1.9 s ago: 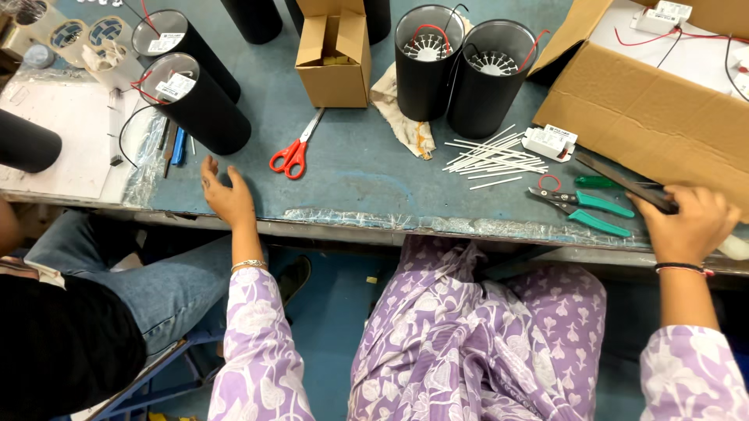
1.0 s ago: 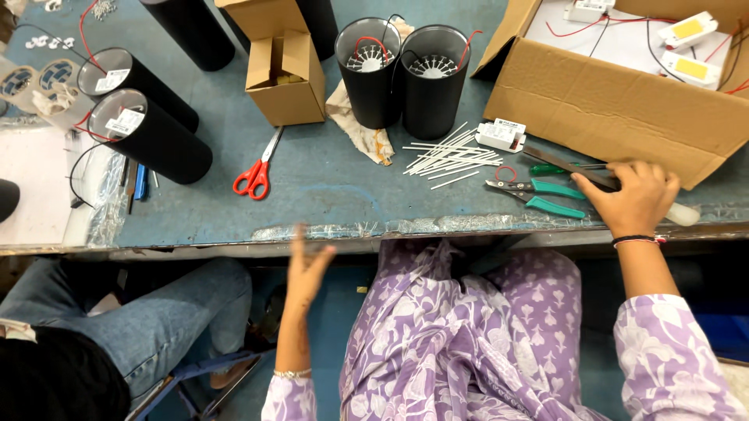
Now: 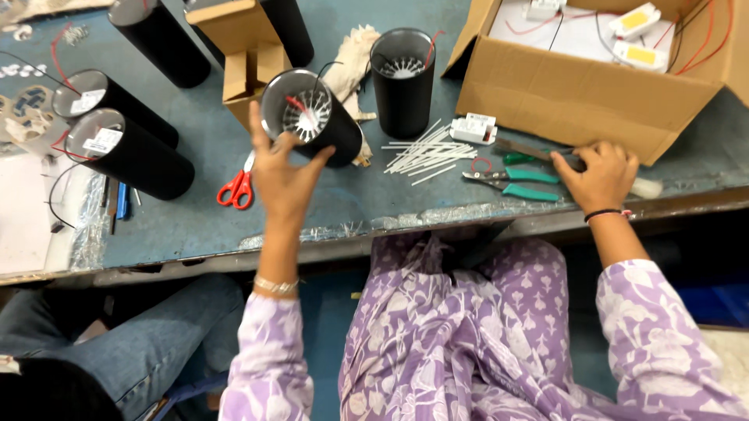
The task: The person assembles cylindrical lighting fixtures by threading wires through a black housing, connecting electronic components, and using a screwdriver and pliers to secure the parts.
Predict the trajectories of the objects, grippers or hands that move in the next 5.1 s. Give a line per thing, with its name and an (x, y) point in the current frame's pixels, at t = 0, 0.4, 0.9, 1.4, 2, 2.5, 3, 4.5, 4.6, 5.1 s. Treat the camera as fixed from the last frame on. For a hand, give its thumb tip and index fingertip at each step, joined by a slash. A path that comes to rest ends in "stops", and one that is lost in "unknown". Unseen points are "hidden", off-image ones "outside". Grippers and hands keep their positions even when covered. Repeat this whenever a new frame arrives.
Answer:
black cylindrical housing with wires: (311, 117) (365, 186) (386, 185) (386, 202) (386, 207) (387, 203) (375, 205) (384, 190) stops
thin white sleeve tube: hidden hidden hidden (451, 144) (435, 140) (418, 136) (432, 122) (516, 135) stops
left hand: (330, 155)/(301, 152) (367, 225)/(346, 205) (397, 188)/(395, 159) (420, 152)/(418, 148) (410, 145)/(416, 136) (407, 138)/(414, 132) (399, 139)/(401, 131) stops
right hand: (557, 161)/(575, 162) (565, 163)/(580, 162) (551, 158)/(563, 160) (462, 163)/(461, 161) (451, 169)/(454, 162) (431, 166)/(434, 160) (442, 124)/(449, 120) (462, 155)/(455, 147) (460, 153)/(453, 143) (459, 131)/(460, 136)

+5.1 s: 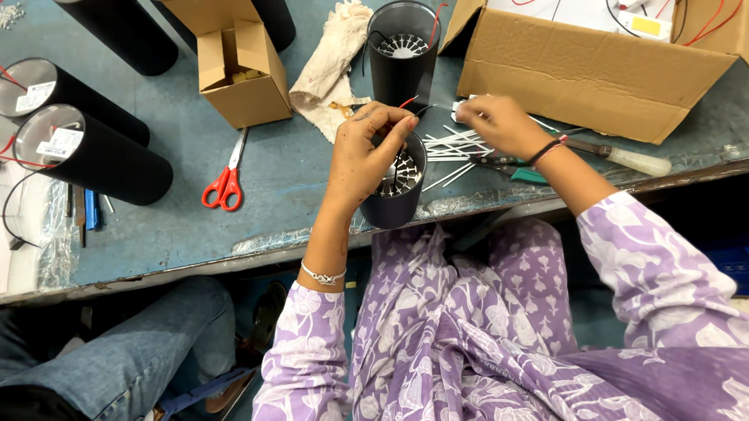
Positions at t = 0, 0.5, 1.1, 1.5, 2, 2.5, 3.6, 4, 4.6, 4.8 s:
thin white sleeve tube: (459, 109) (501, 34) (502, 41) (495, 55) (466, 66) (428, 102) (394, 159) (388, 164) (401, 151) (401, 151)
left hand: (411, 121)/(411, 122) (408, 118)/(409, 118) (406, 118)/(407, 116) (406, 117)/(405, 116) (413, 143)/(408, 129) (402, 173)/(396, 163) (362, 161)/(379, 98) (365, 157)/(376, 93) (373, 119)/(381, 109) (392, 105)/(390, 83)
right hand: (462, 114)/(462, 119) (478, 67)/(472, 40) (460, 80)/(460, 49) (458, 81)/(459, 57) (437, 105)/(436, 86) (412, 138)/(402, 116) (391, 188)/(386, 181) (391, 189)/(388, 184) (445, 127)/(437, 119) (454, 142)/(444, 140)

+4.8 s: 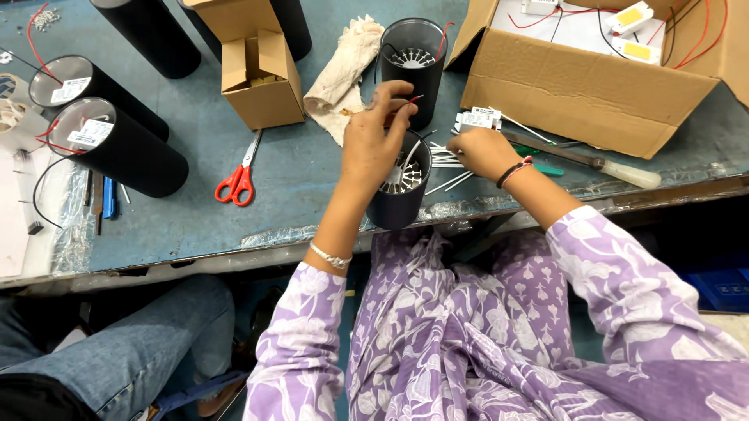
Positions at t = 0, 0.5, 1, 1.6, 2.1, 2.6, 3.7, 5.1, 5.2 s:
thin white sleeve tube: hidden (455, 92) (439, 41) (437, 39) (434, 25) (429, 40) (423, 54) (405, 111) (409, 111)
left hand: (407, 109)/(405, 90) (399, 97)/(404, 94) (401, 100)/(407, 96) (402, 100)/(407, 98) (405, 100)/(407, 96) (399, 125)/(394, 120) (402, 129)/(398, 123) (388, 154)/(387, 154) (386, 155)/(386, 157)
right hand: (461, 152)/(451, 150) (454, 106)/(450, 93) (447, 33)/(446, 19) (439, 39)/(438, 8) (425, 57)/(425, 30) (426, 71)/(424, 53) (409, 100)/(406, 83) (397, 139)/(387, 126) (398, 139)/(387, 124)

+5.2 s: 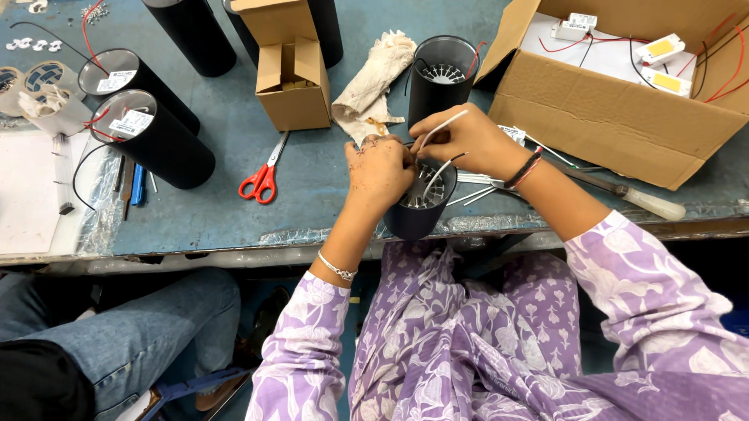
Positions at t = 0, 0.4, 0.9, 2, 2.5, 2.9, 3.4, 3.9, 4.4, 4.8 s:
thin white sleeve tube: (437, 127) (417, 152) (417, 149) (423, 135) (421, 131) (424, 134) (429, 133) (426, 142) (438, 137) (434, 136)
left hand: (409, 168)/(409, 170) (412, 172)/(409, 165) (417, 169)/(406, 161) (414, 172)/(411, 165) (417, 165)/(413, 157) (420, 166)/(416, 160) (418, 168)/(414, 161) (419, 168)/(416, 166) (419, 166)/(420, 163) (430, 139)/(430, 132)
right hand: (424, 153)/(413, 138) (416, 167)/(418, 159) (421, 160)/(415, 143) (422, 161)/(419, 147) (414, 158)/(423, 146) (421, 155)/(425, 140) (418, 154)/(430, 141) (431, 117)/(428, 123) (467, 101)/(458, 115) (561, 105)/(558, 108)

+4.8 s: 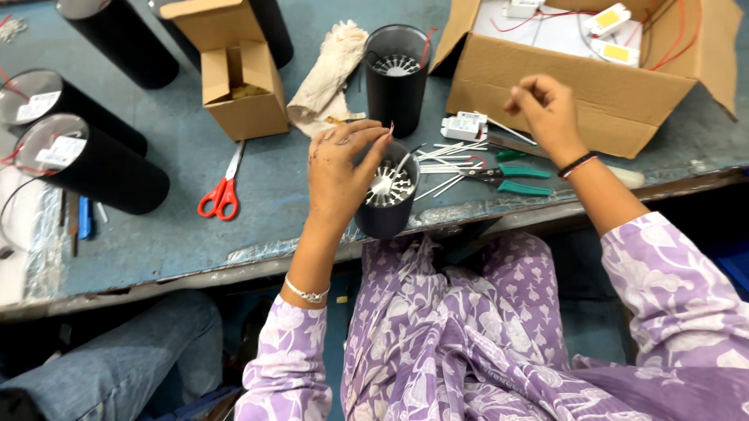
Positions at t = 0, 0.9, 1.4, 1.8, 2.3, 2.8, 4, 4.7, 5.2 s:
black cylindrical housing with wires: (387, 193) (388, 162) (330, 177) (339, 185) (335, 182) (320, 193) stops
thin white sleeve tube: (390, 138) hidden hidden (351, 197) (371, 245) (367, 259) hidden (379, 250) (381, 254)
white LED driver with red and black wires: hidden hidden hidden hidden (448, 207) (409, 208) (399, 211) stops
green-handled screwdriver: (513, 154) (513, 154) (513, 154) (513, 154) (513, 154) (513, 154) (513, 154) (508, 155) (461, 182)
left hand: (385, 142)/(384, 134) (421, 172)/(410, 144) (363, 203)/(350, 191) (368, 230)/(370, 208) (368, 234)/(367, 217) (378, 241)/(371, 227) (387, 236)/(393, 221) (388, 230)/(387, 222) (386, 231)/(384, 225)
right hand: (517, 88)/(514, 92) (589, 70)/(594, 52) (597, 62)/(600, 54) (613, 49)/(622, 29) (436, 193)/(431, 180) (412, 217)/(412, 191) (439, 164)/(441, 160) (506, 158)/(501, 151) (464, 184)/(466, 175)

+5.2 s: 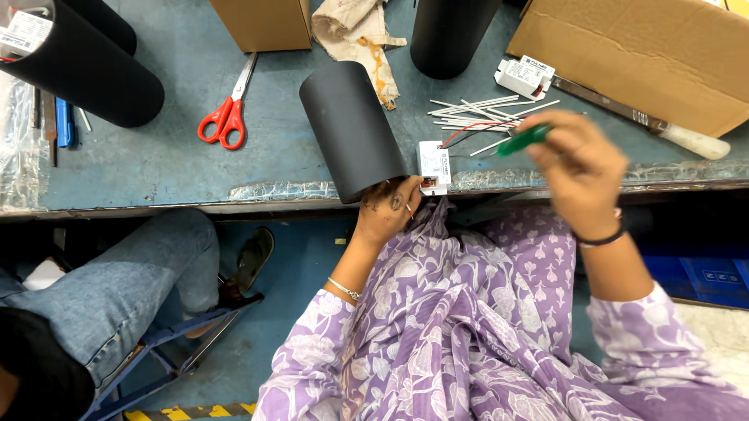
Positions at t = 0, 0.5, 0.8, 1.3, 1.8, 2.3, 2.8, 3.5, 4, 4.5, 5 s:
thin white sleeve tube: (408, 209) (407, 213) (407, 213) (406, 214) (405, 214) (405, 210) (407, 206) (397, 198) (390, 191) (388, 188) (386, 186)
green-handled screwdriver: (523, 140) (487, 153) (479, 159) (463, 163) (464, 163) (462, 161) (466, 161) (487, 153) (485, 159) (489, 163) (475, 162)
left hand: (416, 184)/(417, 177) (413, 184)/(413, 178) (414, 186)/(413, 178) (415, 187)/(413, 180) (414, 187)/(413, 180) (419, 186)/(413, 186) (423, 184)/(416, 182) (420, 199)/(423, 181) (415, 228)/(428, 211) (435, 217)/(435, 202) (419, 215)/(421, 193)
right hand: (533, 146)/(540, 135) (476, 170)/(493, 136) (462, 177)/(501, 133) (451, 182)/(480, 137) (453, 181)/(480, 136) (453, 180)/(476, 139) (453, 178)/(475, 145) (467, 172)/(499, 142) (460, 175)/(492, 154) (459, 180)/(496, 156) (455, 174)/(490, 144)

